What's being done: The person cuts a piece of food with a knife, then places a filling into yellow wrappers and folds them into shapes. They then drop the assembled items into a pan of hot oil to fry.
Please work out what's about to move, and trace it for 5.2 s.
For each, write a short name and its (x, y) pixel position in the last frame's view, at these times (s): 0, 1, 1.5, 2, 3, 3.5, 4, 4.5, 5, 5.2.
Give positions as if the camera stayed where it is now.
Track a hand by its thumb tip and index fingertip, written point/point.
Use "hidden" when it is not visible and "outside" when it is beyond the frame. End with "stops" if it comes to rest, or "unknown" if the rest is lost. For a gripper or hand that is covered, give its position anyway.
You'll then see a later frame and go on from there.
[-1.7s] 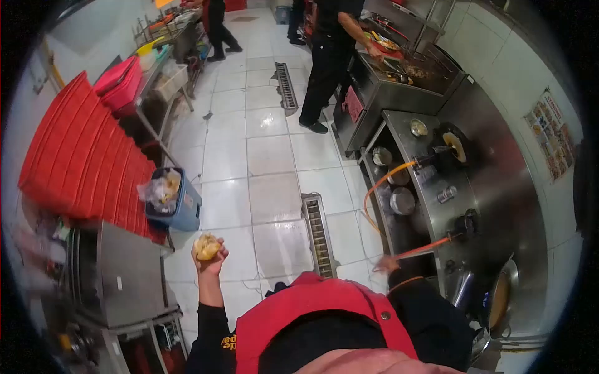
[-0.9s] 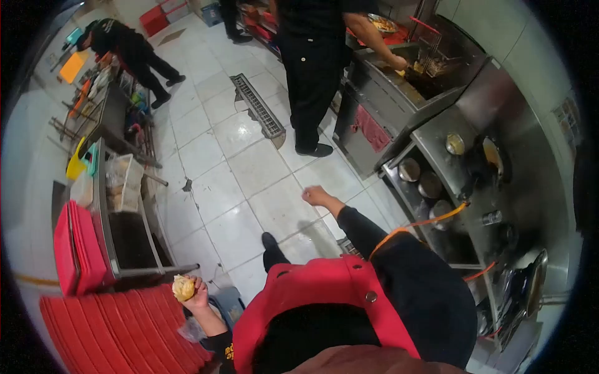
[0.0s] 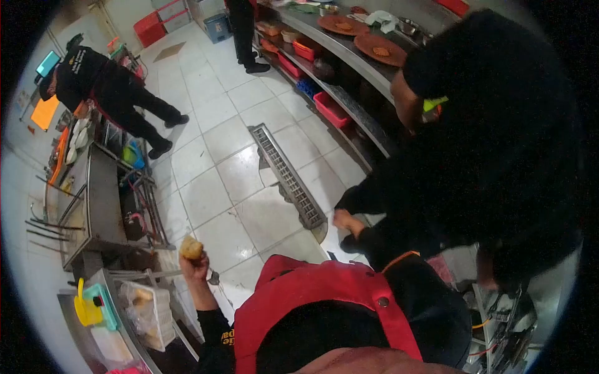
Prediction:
yellow stuffed dumpling: (191, 248) (251, 56) (293, 37) (336, 27) (327, 101) (322, 199) (360, 315) outside outside outside
red-handled knife: hidden (415, 51) (437, 84) (435, 77) (305, 103) (263, 176) (322, 305) outside outside outside
left hand: (181, 247)/(191, 241) (247, 54)/(254, 53) (293, 34)/(297, 35) (337, 25)/(342, 28) (335, 100)/(332, 105) (340, 199)/(326, 205) (386, 321)/(368, 321) outside outside outside
right hand: (335, 226)/(336, 226) (379, 58)/(379, 57) (429, 79)/(434, 85) (427, 79)/(429, 81) (290, 115)/(284, 120) (252, 184)/(250, 188) (304, 295)/(300, 305) outside outside outside

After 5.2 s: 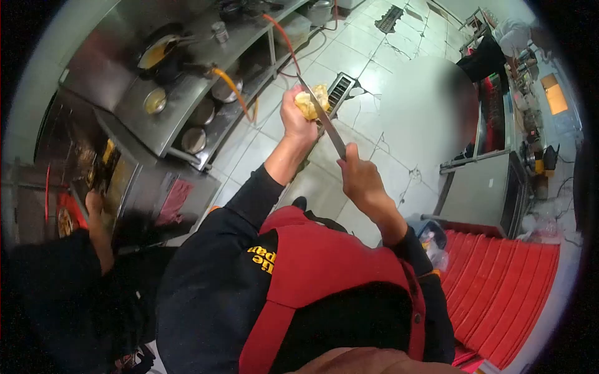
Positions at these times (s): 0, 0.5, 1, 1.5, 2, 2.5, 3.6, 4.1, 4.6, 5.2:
yellow stuffed dumpling: (312, 101) (382, 29) outside outside outside outside outside stops
red-handled knife: (337, 142) (398, 48) outside outside outside outside outside stops
left hand: (290, 90)/(310, 87) (371, 19)/(383, 21) outside outside outside outside outside stops
right hand: (342, 162)/(350, 156) (400, 63)/(405, 62) (412, 10)/(416, 9) outside outside outside outside outside stops

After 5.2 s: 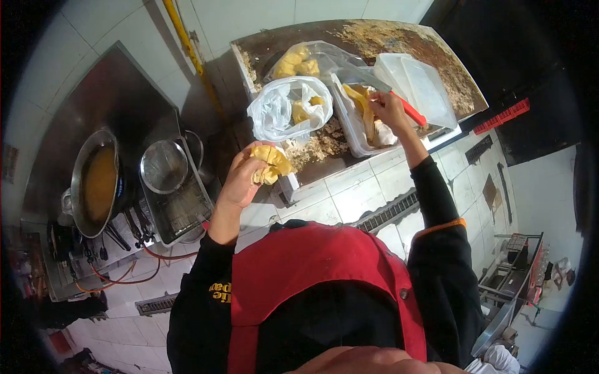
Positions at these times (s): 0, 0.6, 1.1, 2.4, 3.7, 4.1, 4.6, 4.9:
yellow stuffed dumpling: (270, 163) (308, 150) (299, 152) (281, 164) (275, 159) (275, 157) (282, 161) (289, 163)
yellow wonton wrapper: (363, 106) (335, 116) (304, 132) (269, 142) (254, 160) (252, 161) (259, 163) (266, 163)
left hand: (263, 164)/(274, 148) (298, 152)/(320, 123) (291, 154)/(306, 122) (269, 160)/(280, 157) (271, 158)/(276, 141) (274, 158)/(279, 140) (282, 161)/(286, 144) (287, 164)/(293, 140)
right hand: (371, 103)/(373, 100) (348, 109)/(337, 113) (313, 133)/(310, 113) (273, 133)/(275, 142) (291, 150)/(289, 137) (287, 159)/(288, 142) (300, 157)/(300, 142) (300, 164)/(298, 145)

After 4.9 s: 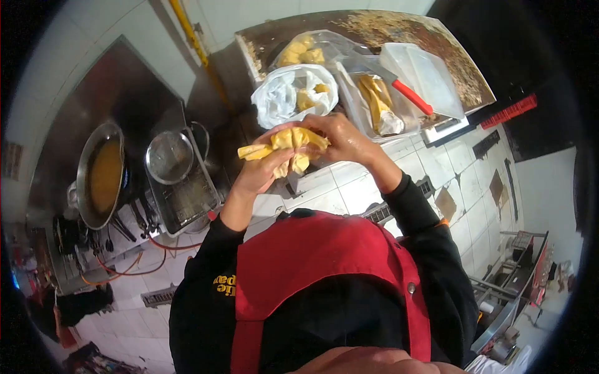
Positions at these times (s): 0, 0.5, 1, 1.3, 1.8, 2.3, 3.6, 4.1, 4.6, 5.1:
yellow stuffed dumpling: (293, 149) (313, 158) (319, 157) (305, 154) (326, 145) (328, 134) (338, 146) (341, 153) (351, 167) (341, 169)
yellow wonton wrapper: (269, 148) (291, 153) (305, 159) (305, 145) (316, 137) (305, 154) (315, 170) (320, 175) (331, 186) (327, 189)
yellow wonton wrapper: (373, 97) (373, 97) (371, 97) (368, 94) (383, 85) (344, 107) (349, 124) (325, 132) (315, 153) (312, 157)
left hand: (290, 149)/(297, 126) (252, 139)/(312, 128) (302, 149)/(317, 141) (293, 152)/(309, 141) (312, 138)/(319, 125) (311, 130)/(329, 115) (325, 138)/(335, 134) (334, 142)/(340, 134) (343, 164)/(348, 152) (338, 170)/(340, 152)
right hand: (304, 149)/(302, 130) (322, 155)/(318, 143) (373, 95)/(377, 93) (378, 99)/(379, 96) (393, 79)/(389, 81) (357, 132)/(359, 131) (355, 135)/(352, 138) (340, 123)/(329, 125) (316, 143)/(313, 133) (341, 160)/(334, 154)

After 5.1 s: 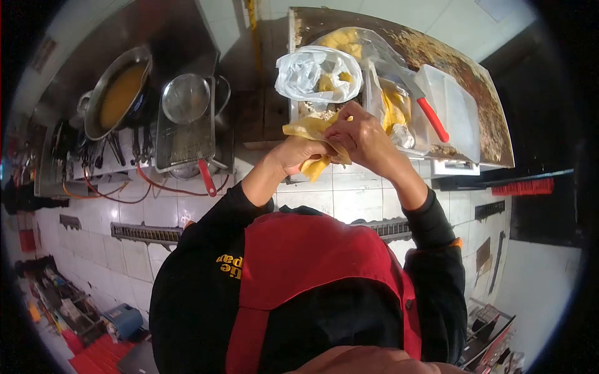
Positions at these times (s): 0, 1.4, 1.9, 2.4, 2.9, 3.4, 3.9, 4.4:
yellow stuffed dumpling: (335, 153) (125, 220) (120, 232) (118, 240) (136, 236) (141, 244) (160, 249) (153, 252)
yellow wonton wrapper: (314, 167) (144, 241) (134, 251) (134, 258) (148, 258) (152, 260) (160, 239) (152, 245)
yellow wonton wrapper: (311, 130) (117, 223) (111, 231) (108, 241) (124, 233) (126, 237) (149, 239) (140, 244)
left hand: (332, 153)/(340, 137) (127, 221)/(121, 196) (120, 234)/(118, 214) (119, 238)/(118, 226) (137, 240)/(138, 225) (143, 239)/(144, 226) (162, 246)/(159, 228) (158, 254)/(155, 235)
right hand: (336, 141)/(332, 133) (139, 222)/(140, 214) (130, 225)/(129, 210) (125, 243)/(122, 226) (147, 231)/(143, 216) (145, 236)/(141, 214) (148, 217)/(152, 216) (143, 222)/(149, 207)

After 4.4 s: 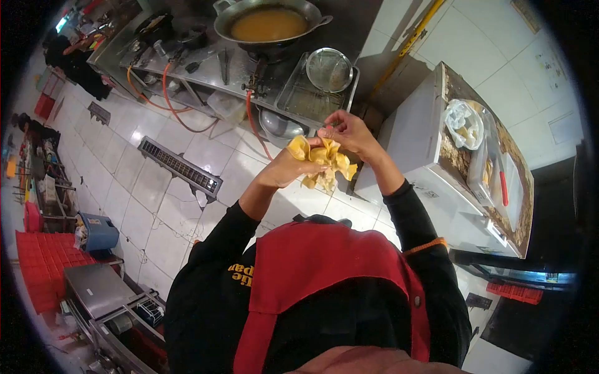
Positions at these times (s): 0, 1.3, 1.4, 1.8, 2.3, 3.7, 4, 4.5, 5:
yellow stuffed dumpling: (328, 165) (290, 60) (288, 48) (285, 24) (279, 23) hidden hidden hidden hidden
red-handled knife: (502, 168) (502, 168) (502, 168) hidden hidden (503, 169) (511, 178) (520, 186) (513, 168)
yellow wonton wrapper: (320, 159) (295, 83) (294, 69) (289, 38) hidden hidden hidden hidden hidden
yellow wonton wrapper: (300, 149) (268, 71) (265, 59) (274, 31) hidden hidden hidden hidden hidden
left hand: (325, 170)/(332, 152) (276, 61)/(283, 61) (267, 49)/(280, 49) (237, 86)/(239, 89) (233, 112)/(236, 118) (480, 137)/(480, 140) (474, 137)/(474, 138) (468, 139)/(460, 129) (464, 145)/(460, 137)
right hand: (321, 132)/(327, 124) (288, 66)/(287, 63) (284, 53)/(281, 51) (285, 25)/(288, 20) (284, 6)/(283, 1) (502, 177)/(509, 171) (511, 184)/(512, 179) (515, 197)/(516, 194) (509, 183)/(508, 181)

